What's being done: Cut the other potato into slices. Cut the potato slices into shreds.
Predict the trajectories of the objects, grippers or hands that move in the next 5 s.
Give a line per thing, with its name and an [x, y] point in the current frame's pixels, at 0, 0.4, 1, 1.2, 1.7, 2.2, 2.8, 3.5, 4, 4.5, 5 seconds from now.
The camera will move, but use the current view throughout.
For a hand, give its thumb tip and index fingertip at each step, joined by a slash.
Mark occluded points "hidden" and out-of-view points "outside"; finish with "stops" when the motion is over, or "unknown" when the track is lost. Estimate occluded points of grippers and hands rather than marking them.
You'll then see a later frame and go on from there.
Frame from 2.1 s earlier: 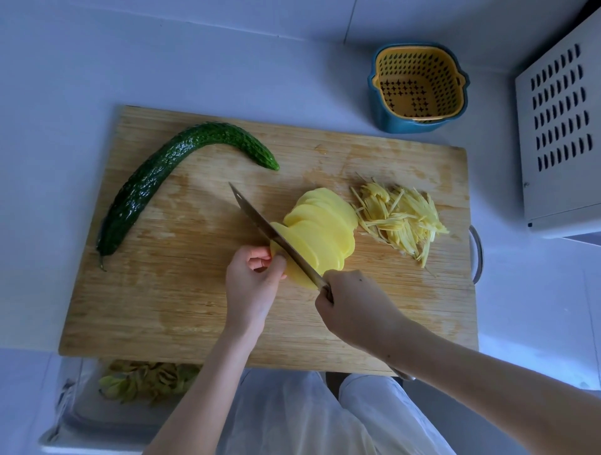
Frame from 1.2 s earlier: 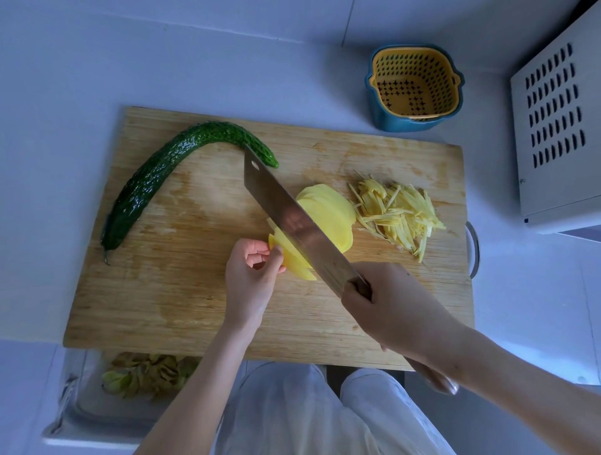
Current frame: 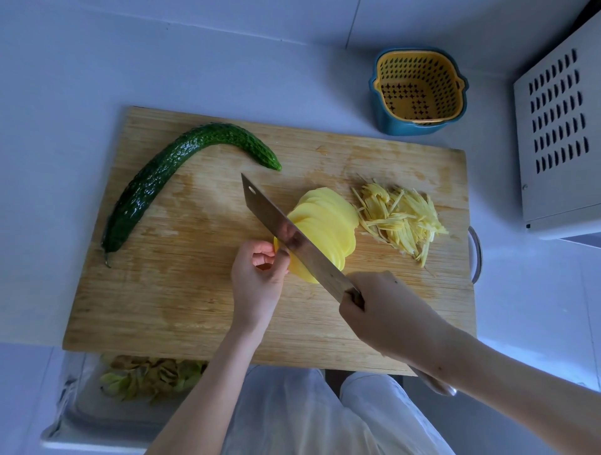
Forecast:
kitchen knife with wooden handle: [321, 268] [319, 270] [297, 257] [302, 256] [304, 261] [305, 258] [321, 266] [325, 273] [322, 276] [321, 281] [326, 269]
left hand: [288, 249]/[276, 250] [288, 250]/[277, 252] [283, 257]/[278, 252] [283, 254]/[279, 250] [287, 261]/[280, 255] [283, 258]/[278, 258] [286, 258]/[279, 257] [282, 258]/[278, 259] [283, 259]/[280, 261] [285, 261]/[283, 261] [291, 256]/[286, 260]
right hand: [346, 294]/[357, 312] [342, 294]/[351, 313] [317, 281]/[299, 262] [322, 280]/[312, 288] [326, 285]/[328, 299] [325, 284]/[332, 301] [347, 295]/[357, 314] [350, 299]/[359, 317] [346, 304]/[351, 321] [337, 303]/[342, 319] [332, 288]/[338, 301]

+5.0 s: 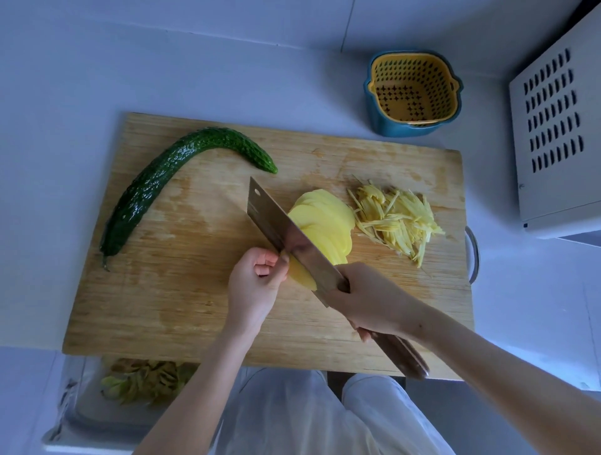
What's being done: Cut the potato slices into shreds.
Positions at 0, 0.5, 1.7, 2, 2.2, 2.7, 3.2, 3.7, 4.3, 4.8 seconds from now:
kitchen knife with wooden handle: [321, 270] [408, 248] [373, 261] [372, 258] [371, 253] [354, 237] [352, 248] stops
sliced peeled potato: [318, 236] [320, 240] [314, 264] [312, 267] [310, 267] [309, 274] stops
left hand: [288, 258]/[283, 262] [329, 214]/[304, 198] [322, 225]/[312, 220] [324, 230]/[321, 228] [325, 228]/[321, 228] [325, 233]/[324, 228] [321, 233]/[322, 227] [319, 233]/[318, 228] [319, 230]/[318, 228] [319, 226]/[318, 230]
right hand: [327, 289]/[334, 301] [425, 280]/[440, 294] [386, 285]/[389, 302] [383, 271]/[390, 296] [384, 270]/[394, 295] [368, 257]/[376, 277] [367, 266]/[373, 285] [366, 268]/[369, 287] [367, 266]/[373, 287] [360, 266]/[368, 285]

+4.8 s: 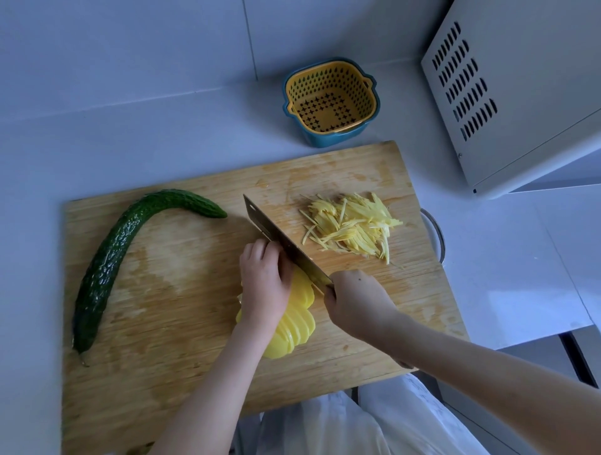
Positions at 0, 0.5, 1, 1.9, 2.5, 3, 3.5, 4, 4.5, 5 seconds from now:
kitchen knife with wooden handle: [312, 270] [316, 271] [313, 277] [316, 283] [307, 271] [296, 266] [302, 272] [312, 287] [299, 277] [305, 280]
left hand: [280, 255]/[281, 259] [275, 255]/[269, 260] [273, 260]/[270, 260] [275, 258]/[271, 260] [273, 256]/[271, 260] [277, 256]/[270, 259] [272, 256]/[269, 260] [269, 256]/[269, 259] [268, 254]/[266, 260] [265, 254]/[266, 261]
right hand: [327, 283]/[338, 302] [335, 285]/[348, 307] [331, 291]/[339, 311] [338, 297]/[347, 319] [326, 287]/[336, 305] [319, 287]/[325, 304] [324, 293]/[331, 311] [334, 309]/[343, 330] [320, 299]/[325, 316] [327, 299]/[332, 318]

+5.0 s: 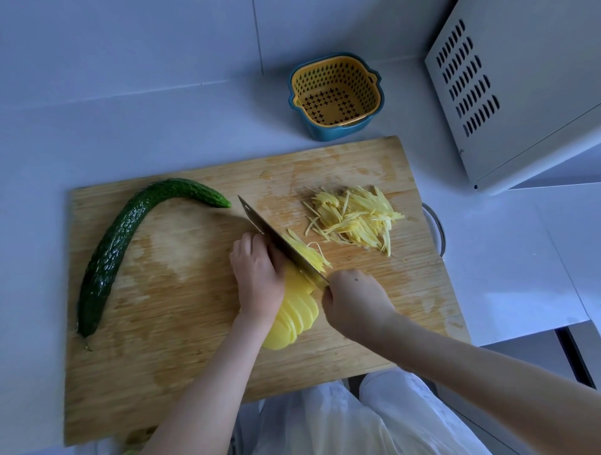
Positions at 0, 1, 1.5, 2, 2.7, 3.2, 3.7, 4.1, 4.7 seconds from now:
kitchen knife with wooden handle: [308, 269] [331, 251] [330, 263] [322, 290] [320, 293] [307, 284] [317, 294] [319, 300] [316, 302]
bunch of thin potato shreds: [309, 253] [331, 235] [327, 243] [322, 250] stops
right hand: [330, 288]/[334, 306] [349, 267]/[355, 282] [338, 279]/[347, 285] [334, 310]/[352, 327] [338, 316]/[355, 336] [322, 304]/[334, 321] [333, 311]/[346, 331] [338, 322]/[353, 342] [330, 323]/[342, 341]

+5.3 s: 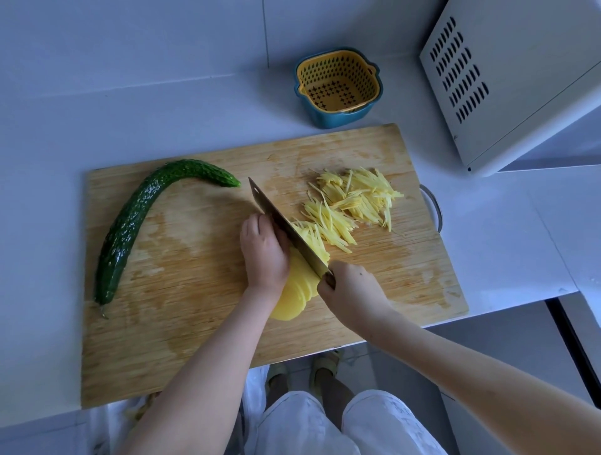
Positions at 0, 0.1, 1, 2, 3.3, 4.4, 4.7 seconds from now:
kitchen knife with wooden handle: [312, 256] [314, 257] [358, 247] [391, 242] [402, 227] [328, 264] [323, 269]
sliced peeled potato: [290, 276] [290, 276] [278, 275] [278, 275] [278, 275] [281, 261] [278, 263]
bunch of thin potato shreds: [325, 228] [325, 228] [331, 220] [336, 201] [336, 221] stops
left hand: [271, 224]/[274, 226] [272, 224]/[274, 227] [256, 185]/[250, 196] [339, 179]/[310, 182] [299, 146]/[298, 153] [313, 278]/[288, 241] [310, 265]/[281, 234]
right hand: [327, 276]/[337, 287] [329, 277]/[341, 289] [386, 284]/[399, 275] [430, 263]/[440, 256] [430, 260]/[443, 255] [341, 279]/[353, 294] [334, 285]/[349, 303]

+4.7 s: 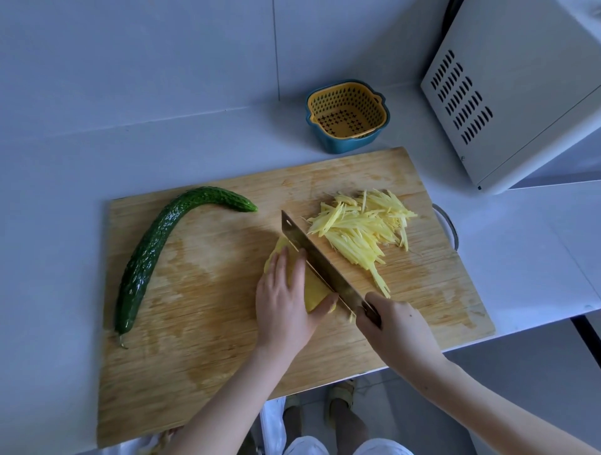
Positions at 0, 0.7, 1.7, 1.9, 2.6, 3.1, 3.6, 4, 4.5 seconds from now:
kitchen knife with wooden handle: [345, 291] [342, 299] [343, 289] [349, 287] [347, 300] [337, 295] [336, 293] [340, 306] [340, 308]
sliced peeled potato: [297, 286] [300, 295] [295, 296] [298, 298] [305, 302] stops
left hand: [331, 287]/[299, 257] [294, 258]/[291, 263] [281, 235]/[282, 239] [287, 242]/[289, 238] [296, 252]/[296, 259] [296, 258]/[295, 256] [292, 258]/[294, 254] stops
right hand: [357, 307]/[374, 325] [355, 318]/[376, 339] [360, 306]/[380, 321] [365, 304]/[384, 319] [358, 320]/[378, 340] [350, 308]/[359, 320] [348, 308]/[358, 321] [354, 322]/[364, 331] [355, 327]/[365, 340]

